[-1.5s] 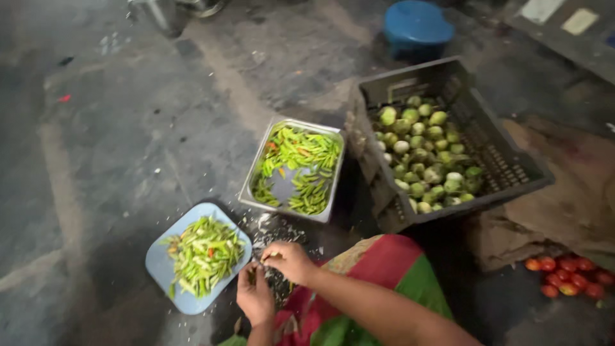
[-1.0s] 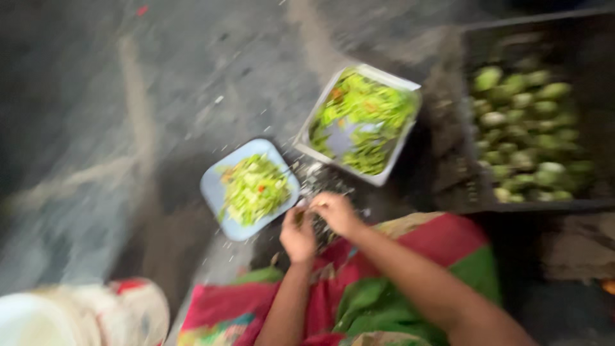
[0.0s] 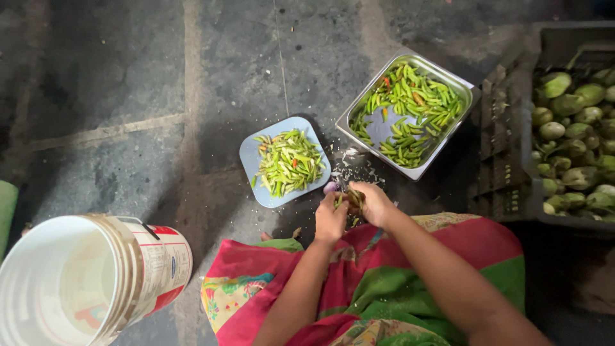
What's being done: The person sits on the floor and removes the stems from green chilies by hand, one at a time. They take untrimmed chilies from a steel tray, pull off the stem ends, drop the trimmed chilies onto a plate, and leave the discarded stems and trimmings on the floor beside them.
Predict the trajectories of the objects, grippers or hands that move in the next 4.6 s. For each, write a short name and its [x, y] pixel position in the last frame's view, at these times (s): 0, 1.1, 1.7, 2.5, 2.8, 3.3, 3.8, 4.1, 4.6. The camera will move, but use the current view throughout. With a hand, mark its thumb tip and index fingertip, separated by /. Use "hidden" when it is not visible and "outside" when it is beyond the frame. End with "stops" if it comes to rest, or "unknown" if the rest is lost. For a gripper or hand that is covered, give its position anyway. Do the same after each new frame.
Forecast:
green chili: [354, 197] [350, 189] [348, 188] [348, 185] [337, 170] [294, 153] hidden hidden hidden
left hand: [345, 203]/[344, 198] [343, 194]/[340, 189] [340, 192]/[339, 188] [340, 188]/[339, 187] [334, 170]/[333, 171] [284, 166]/[285, 164] [348, 203]/[350, 197] [344, 201]/[351, 197] [345, 197]/[347, 194]
right hand: [354, 184]/[350, 191] [350, 188]/[348, 188] [351, 188]/[349, 185] [348, 185]/[345, 184] [341, 167]/[339, 167] [297, 151]/[293, 140] [359, 211]/[354, 199] [352, 209]/[350, 200] [353, 196]/[352, 187]

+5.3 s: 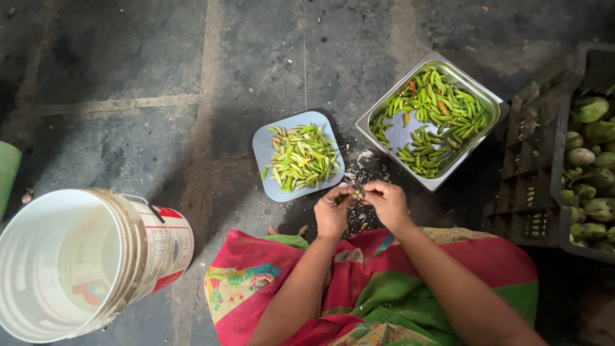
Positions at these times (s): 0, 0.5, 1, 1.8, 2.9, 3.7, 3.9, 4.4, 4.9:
green chili: [357, 194] [355, 191] [356, 188] [364, 214] [357, 196] [358, 192] [358, 192] [357, 190] [346, 167]
left hand: [353, 195]/[352, 191] [352, 196]/[351, 193] [353, 191]/[352, 190] [358, 208]/[360, 202] [354, 195]/[353, 190] [352, 194]/[351, 190] [352, 194]/[351, 191] [351, 190]/[350, 189] [342, 165]/[340, 163]
right hand: [365, 192]/[362, 189] [362, 191]/[360, 190] [361, 186]/[359, 183] [362, 190]/[355, 200] [364, 196]/[363, 191] [365, 192]/[361, 190] [364, 193]/[360, 192] [361, 191]/[358, 190] [348, 163]/[349, 163]

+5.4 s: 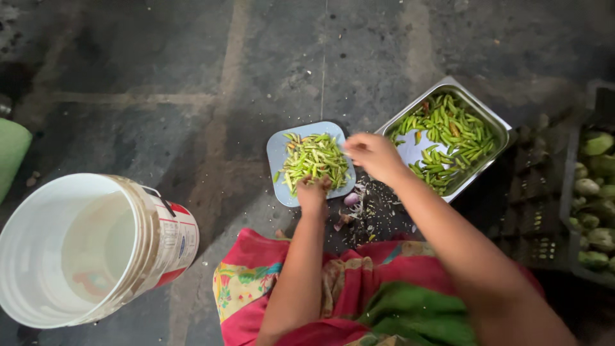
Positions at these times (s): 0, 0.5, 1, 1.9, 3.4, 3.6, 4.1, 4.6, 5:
left hand: [323, 174]/[314, 168] [367, 220]/[363, 212] [367, 210]/[367, 205] [364, 206]/[363, 204] [362, 203]/[359, 200] [366, 211]/[371, 205] [362, 214]/[358, 192] [366, 207]/[363, 198] [365, 207]/[364, 201]
right hand: [348, 151]/[347, 149] [374, 221]/[371, 219] [375, 212]/[377, 206] [374, 204]/[371, 202] [375, 196]/[369, 199] [377, 198]/[371, 207] [371, 211]/[367, 209] [377, 205]/[374, 202] [376, 204]/[373, 202]

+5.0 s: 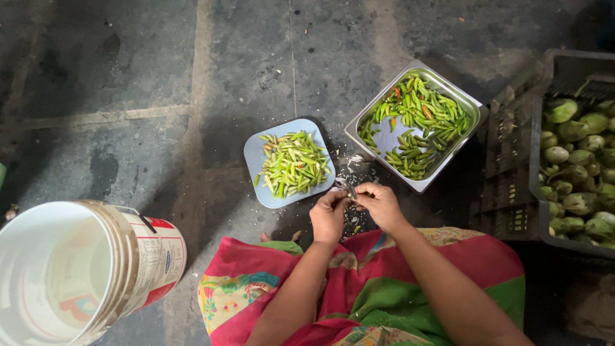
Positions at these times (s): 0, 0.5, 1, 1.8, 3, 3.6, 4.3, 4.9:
green chili: [350, 197] [348, 197] [348, 198] [348, 191] [306, 138] hidden hidden hidden
handful of green chilies: hidden hidden hidden hidden hidden [403, 149] [401, 153] [418, 143]
left hand: [345, 200]/[343, 194] [340, 200]/[339, 195] [343, 198]/[343, 194] [339, 192]/[339, 188] [281, 176]/[268, 169] [289, 176]/[282, 170] [292, 177]/[285, 170] [302, 182]/[306, 172]
right hand: [356, 196]/[354, 194] [351, 196]/[349, 194] [349, 201]/[345, 198] [353, 194]/[351, 189] [309, 145]/[306, 130] [393, 157]/[401, 137] [396, 166]/[388, 154] [407, 148]/[409, 141]

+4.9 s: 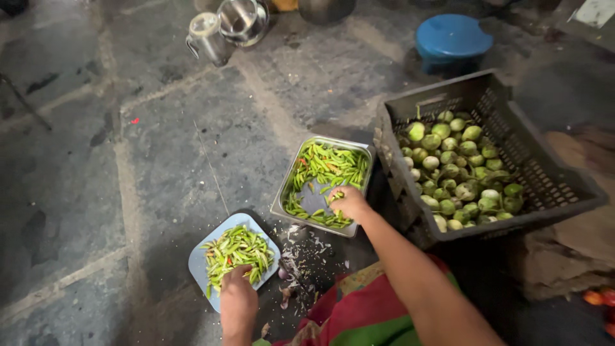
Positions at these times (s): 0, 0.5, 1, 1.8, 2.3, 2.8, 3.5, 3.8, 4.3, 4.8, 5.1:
handful of green chilies: [336, 197] [357, 217] [367, 230] outside outside [294, 331] [288, 292] [289, 290] [290, 289] stops
green chili: hidden hidden hidden [318, 334] [280, 345] [316, 244] [299, 271] stops
left hand: [247, 278]/[248, 267] outside unknown
right hand: [330, 205]/[329, 198] [349, 216]/[349, 210] [358, 227]/[359, 219] outside outside [317, 254]/[313, 234] [302, 276]/[301, 267] [304, 269]/[302, 264] stops

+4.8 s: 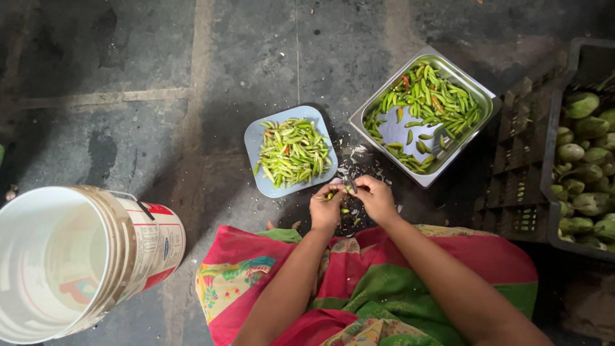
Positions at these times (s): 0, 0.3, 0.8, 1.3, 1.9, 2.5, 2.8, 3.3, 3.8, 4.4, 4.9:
green chili: hidden hidden hidden hidden [362, 199] [358, 192] [354, 196] [348, 188] [349, 189] [348, 193] [348, 184]
right hand: [352, 189]/[352, 187] [351, 187]/[350, 186] [353, 187]/[350, 182] [349, 185]/[347, 183] [358, 195]/[355, 193] [362, 192]/[362, 187] [356, 203]/[357, 194] [354, 195]/[354, 189] [356, 189]/[353, 186] stops

